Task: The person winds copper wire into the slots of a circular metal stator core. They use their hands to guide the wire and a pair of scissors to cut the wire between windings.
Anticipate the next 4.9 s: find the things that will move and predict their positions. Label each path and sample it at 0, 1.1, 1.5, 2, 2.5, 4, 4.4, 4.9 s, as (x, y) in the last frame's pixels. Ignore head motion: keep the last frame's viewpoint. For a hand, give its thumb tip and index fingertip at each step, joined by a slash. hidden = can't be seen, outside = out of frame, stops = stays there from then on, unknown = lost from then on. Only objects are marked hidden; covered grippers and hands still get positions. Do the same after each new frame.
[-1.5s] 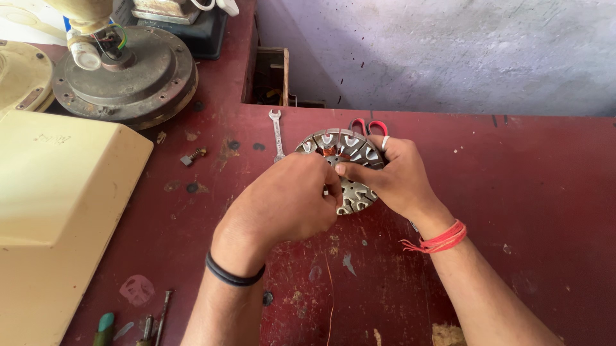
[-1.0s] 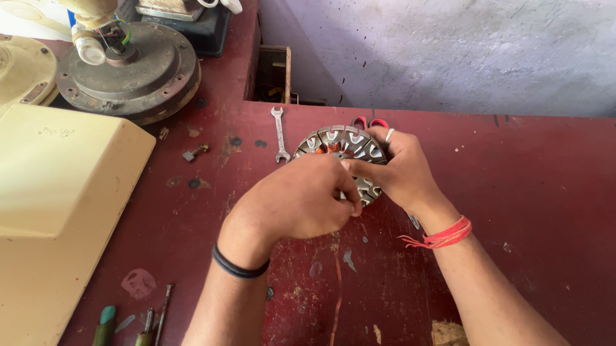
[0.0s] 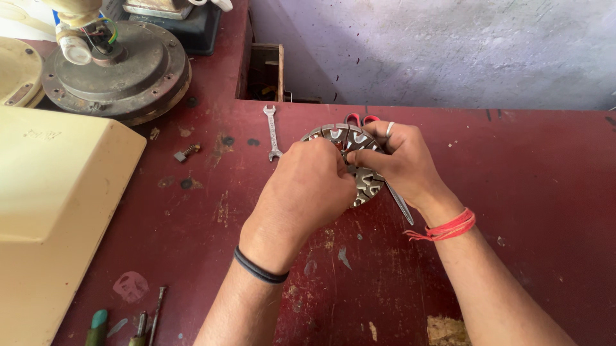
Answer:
thin copper wire: hidden (323, 313) (305, 255) (305, 281) (313, 266) hidden hidden hidden
left hand: (337, 173)/(336, 180) (337, 171)/(344, 180) (345, 201)/(355, 217) (366, 238)/(372, 248) (372, 209)/(368, 223) (338, 162)/(335, 166) (346, 137)/(337, 158) (328, 162)/(330, 169)
right hand: (352, 159)/(351, 151) (350, 156)/(356, 160) (346, 157)/(363, 162) (345, 156)/(348, 152) (353, 170)/(347, 156) (360, 159)/(357, 130) (362, 160)/(356, 129) (351, 168)/(346, 151)

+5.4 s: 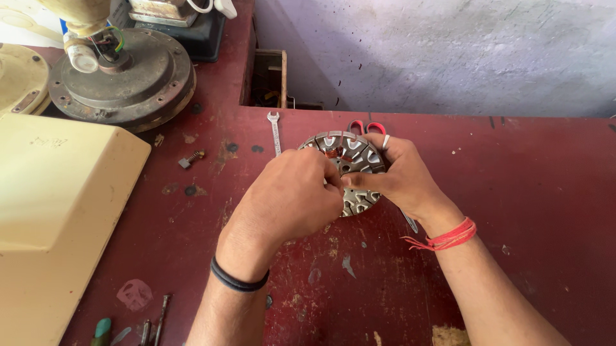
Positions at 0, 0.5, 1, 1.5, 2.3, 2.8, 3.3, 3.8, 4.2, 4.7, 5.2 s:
thin copper wire: hidden hidden hidden hidden hidden hidden (313, 284) (347, 278) (332, 270) (328, 264) (334, 266)
left hand: (325, 191)/(336, 194) (332, 201)/(343, 200) (326, 204)/(336, 208) (330, 213)/(343, 215) (333, 211)/(346, 214) (337, 207)/(355, 210) (348, 213)/(355, 215) (361, 232)/(382, 237) (369, 198)/(375, 216) (333, 138)/(335, 148) (339, 138)/(336, 145)
right hand: (345, 183)/(346, 158) (346, 182)/(346, 153) (346, 182)/(344, 151) (346, 179)/(347, 158) (350, 165)/(358, 163) (349, 170)/(353, 160) (344, 169)/(354, 138) (345, 175)/(344, 156) (341, 177)/(344, 159) (357, 171)/(352, 159) (366, 166)/(366, 145)

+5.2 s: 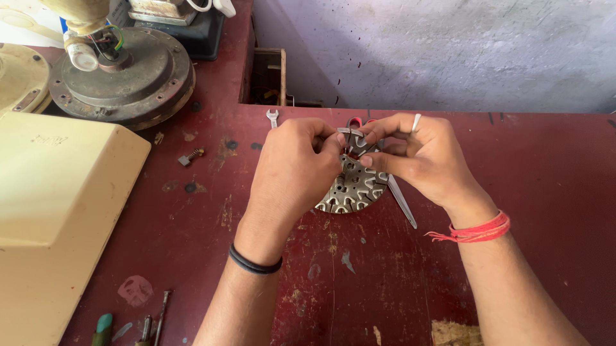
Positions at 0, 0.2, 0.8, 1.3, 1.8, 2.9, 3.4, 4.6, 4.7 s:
thin copper wire: (334, 261) (336, 261) (336, 255) (345, 269) (343, 268) (358, 277) (357, 272) (340, 269) (341, 271)
left hand: (340, 134)/(336, 141) (343, 138)/(338, 142) (360, 180)/(350, 188) (351, 158)/(353, 175) (347, 142)/(350, 158) (357, 160)/(349, 171) (361, 166)/(349, 167) (337, 164)/(333, 165) (333, 162)/(332, 164)
right hand: (367, 162)/(366, 141) (367, 159)/(376, 130) (369, 157)/(366, 131) (369, 157)/(365, 129) (367, 157)/(359, 130) (371, 163)/(371, 135) (374, 159)/(382, 140) (355, 172)/(352, 152) (354, 172)/(351, 155)

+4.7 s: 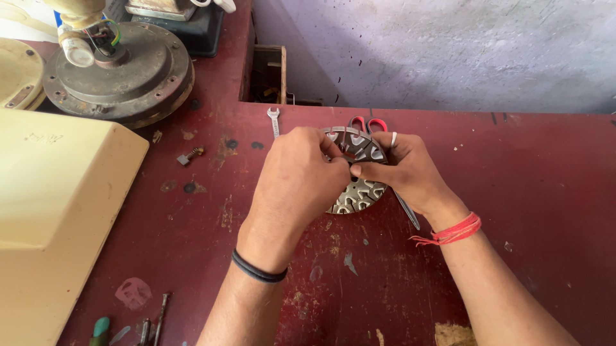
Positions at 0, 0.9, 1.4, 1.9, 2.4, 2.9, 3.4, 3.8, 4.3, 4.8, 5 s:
circular metal stator core: (346, 170) (348, 170) (349, 171) (349, 170) (350, 170) (351, 172) (354, 170) (350, 172) (349, 165) (347, 167) (332, 188)
thin copper wire: (341, 271) hidden hidden (337, 283) (336, 284) (337, 288) (339, 300) (350, 271) (364, 234) (345, 254) (337, 269)
left hand: (334, 160)/(332, 163) (330, 173)/(338, 176) (338, 170)/(348, 171) (340, 170)/(350, 174) (341, 172)/(349, 174) (347, 170)/(350, 178) (355, 165)/(349, 177) (355, 177)/(358, 180) (382, 176)/(364, 201) (356, 192)/(364, 206) (333, 216)/(348, 225)
right hand: (354, 171)/(351, 153) (352, 170)/(349, 157) (352, 168)/(356, 157) (351, 165)/(354, 152) (360, 159)/(358, 149) (361, 160)/(357, 151) (361, 157)/(361, 152) (363, 159)/(360, 152) (363, 155)/(365, 152) (360, 161)/(370, 142) (346, 180)/(360, 159)

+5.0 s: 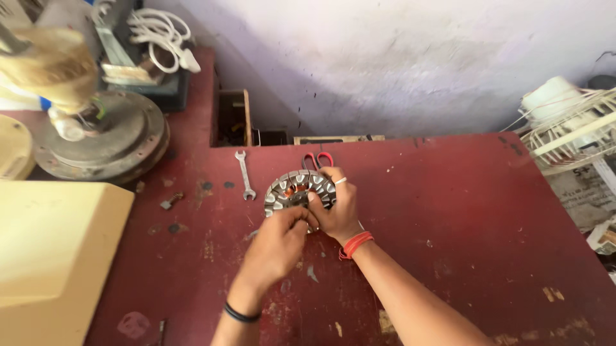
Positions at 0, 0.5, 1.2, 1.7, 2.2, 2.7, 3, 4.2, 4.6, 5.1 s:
circular metal stator core: (300, 200) (309, 200) (320, 192) (320, 198) (319, 197) (316, 193) (317, 190) (318, 190) (310, 190) (317, 191)
thin copper wire: (307, 266) (299, 294) (283, 297) (284, 296) (297, 296) (299, 301) (311, 245) outside outside (256, 324)
left hand: (301, 224)/(315, 229) (304, 227)/(321, 227) (300, 229)/(316, 229) (298, 214)/(310, 208) (303, 223)/(317, 213) (312, 225)/(322, 220) (296, 277)/(310, 266) (308, 318)/(312, 292) (304, 256)/(314, 251) (313, 209)/(309, 212)
right hand: (311, 192)/(321, 173) (318, 191)/(328, 173) (332, 186)/(340, 174) (326, 192)/(338, 175) (319, 186)/(334, 178) (317, 183)/(332, 175) (318, 181)/(334, 170) (329, 181)/(331, 160) (323, 192)/(306, 177) (315, 192)/(315, 176)

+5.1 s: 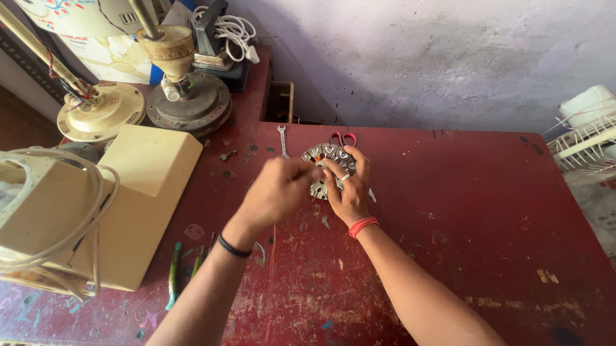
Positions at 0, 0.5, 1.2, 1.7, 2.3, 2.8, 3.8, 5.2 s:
thin copper wire: (273, 245) (270, 237) (278, 240) (277, 252) (280, 261) (270, 295) stops
left hand: (319, 173)/(317, 178) (328, 196)/(325, 204) (334, 195)/(334, 203) (313, 134)/(315, 143) (322, 141)/(321, 155) (327, 142)/(327, 157) (332, 155)/(332, 166) (320, 183)/(333, 188)
right hand: (325, 172)/(327, 160) (327, 172)/(337, 156) (327, 173)/(327, 156) (328, 162)/(333, 157) (333, 158)/(344, 145) (337, 157)/(343, 138) (343, 165)/(338, 159) (333, 174)/(340, 159)

